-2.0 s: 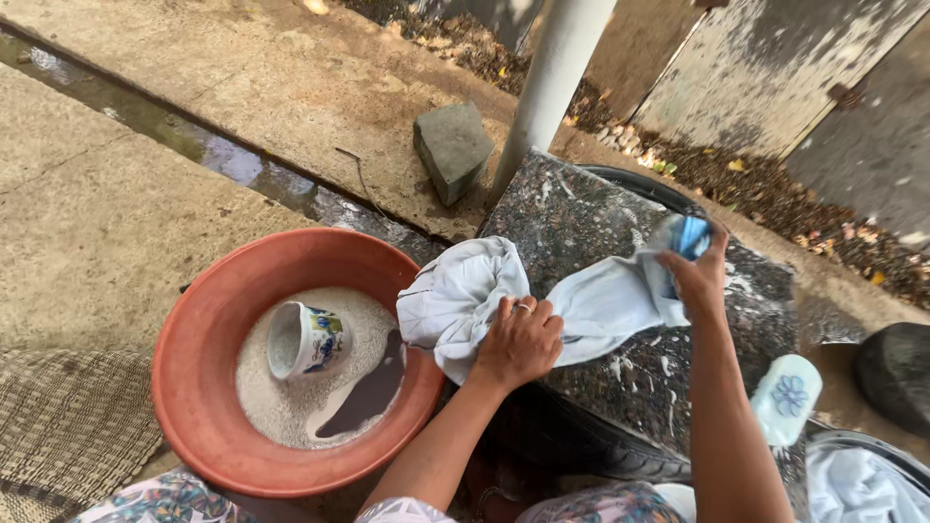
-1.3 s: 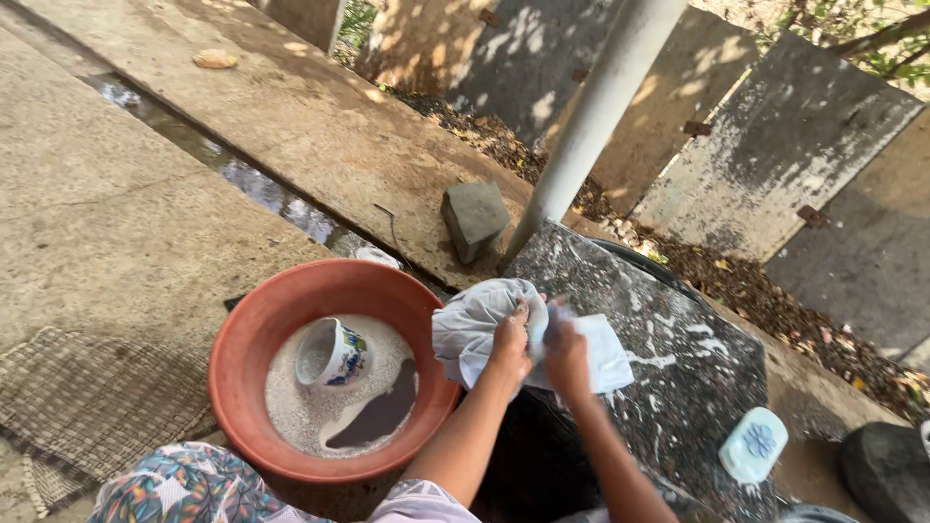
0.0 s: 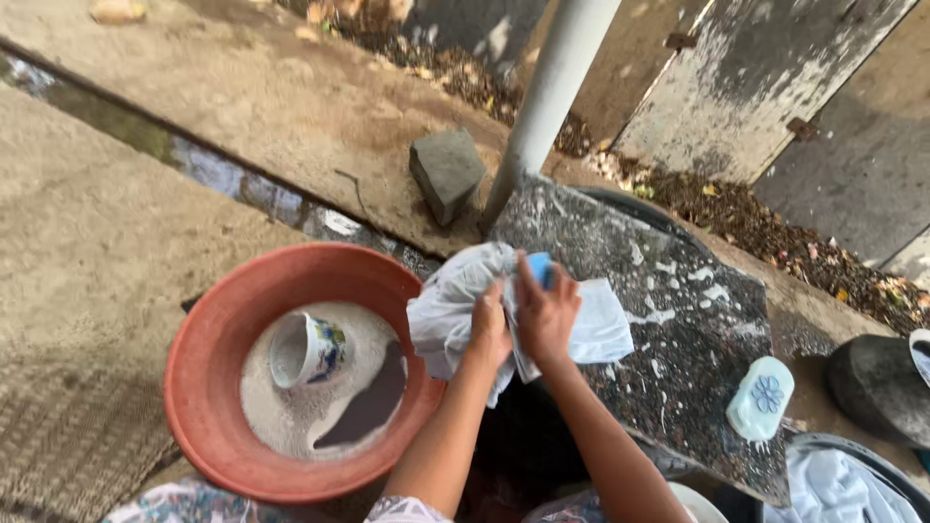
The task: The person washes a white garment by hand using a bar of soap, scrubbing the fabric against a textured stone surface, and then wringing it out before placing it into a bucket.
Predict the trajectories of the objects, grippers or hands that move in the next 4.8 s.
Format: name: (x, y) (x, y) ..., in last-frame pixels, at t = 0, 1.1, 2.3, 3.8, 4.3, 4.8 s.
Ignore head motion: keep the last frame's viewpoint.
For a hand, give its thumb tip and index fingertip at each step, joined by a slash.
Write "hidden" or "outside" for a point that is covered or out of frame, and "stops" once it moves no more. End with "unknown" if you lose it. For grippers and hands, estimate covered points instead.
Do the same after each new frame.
blue scrub brush: (539, 272) (624, 308) (593, 288) (528, 272) (531, 273) (552, 287)
left hand: (500, 280)/(525, 274) (533, 282)/(529, 266) (526, 282)/(527, 267) (501, 287)/(516, 278) (496, 279)/(525, 271) (502, 278)/(520, 287)
right hand: (520, 285)/(526, 258) (615, 321)/(604, 289) (572, 298)/(572, 276) (511, 288)/(517, 255) (508, 286)/(518, 255) (535, 300)/(542, 267)

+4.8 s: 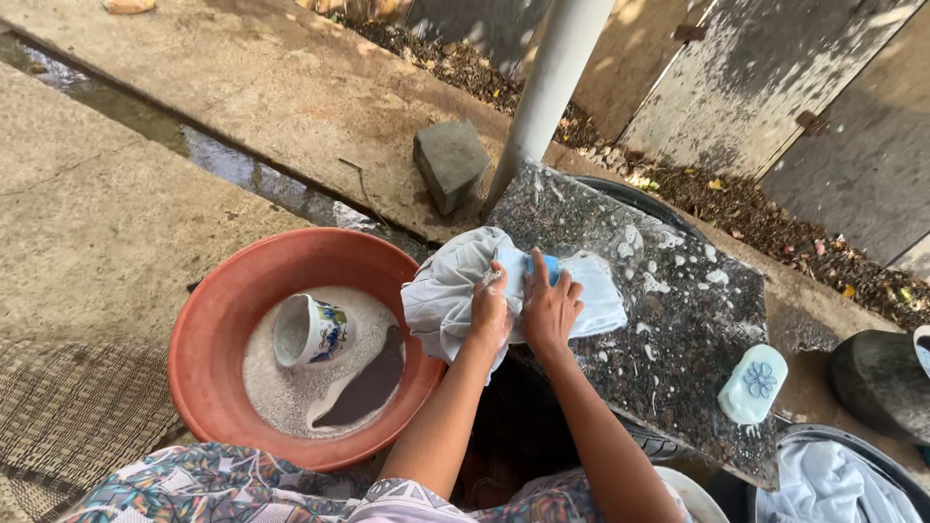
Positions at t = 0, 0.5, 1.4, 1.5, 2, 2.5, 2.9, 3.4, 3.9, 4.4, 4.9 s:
white garment: (501, 296) (514, 293) (528, 296) (528, 294) (527, 297) (522, 295) (521, 301) (525, 300) (518, 304) (523, 305) (527, 301)
blue scrub brush: (543, 272) (684, 279) (683, 283) (699, 289) (691, 269) (645, 269) (628, 282) (669, 282) (678, 327) (663, 324) (611, 293)
left hand: (496, 263)/(514, 272) (609, 215)/(601, 200) (549, 327)/(533, 322) (548, 328)/(535, 321) (546, 331)/(535, 323) (541, 328)/(531, 320) (542, 332)/(535, 323) (544, 329)/(533, 310) (558, 288)/(551, 287) (555, 345)/(557, 349) (546, 345)/(537, 335)
right hand: (527, 284)/(535, 252) (718, 268)/(709, 268) (677, 285)/(682, 281) (675, 285)/(688, 268) (675, 276)/(679, 255) (637, 276)/(630, 265) (622, 293)/(627, 274) (659, 291)/(681, 268) (695, 297)/(683, 293) (652, 297)/(686, 299) (610, 318)/(611, 309)

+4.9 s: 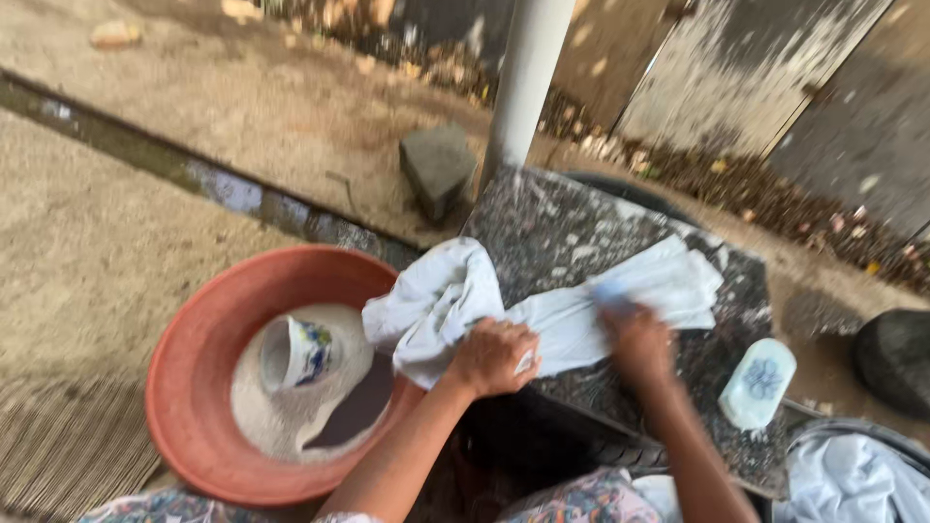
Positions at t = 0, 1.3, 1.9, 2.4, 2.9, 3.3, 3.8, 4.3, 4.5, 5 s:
blue scrub brush: (612, 298) (666, 266) (678, 253) (682, 256) (687, 275) (579, 298) (554, 314) (568, 282) (630, 270) (572, 308)
right hand: (612, 324)/(613, 314) (660, 273)/(666, 259) (668, 263)/(677, 252) (666, 262)/(677, 249) (658, 282)/(673, 271) (593, 320)/(578, 302) (572, 335)/(561, 318) (578, 303)/(573, 286) (633, 280)/(631, 274) (593, 313)/(586, 298)

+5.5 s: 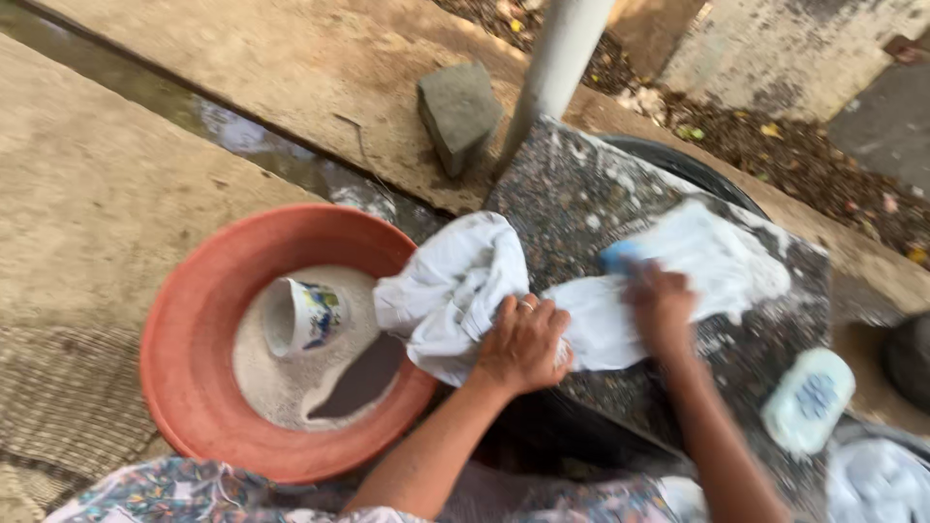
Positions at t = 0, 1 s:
blue scrub brush: (625, 260) (790, 447)
right hand: (632, 286)/(643, 261) (792, 470)/(814, 434)

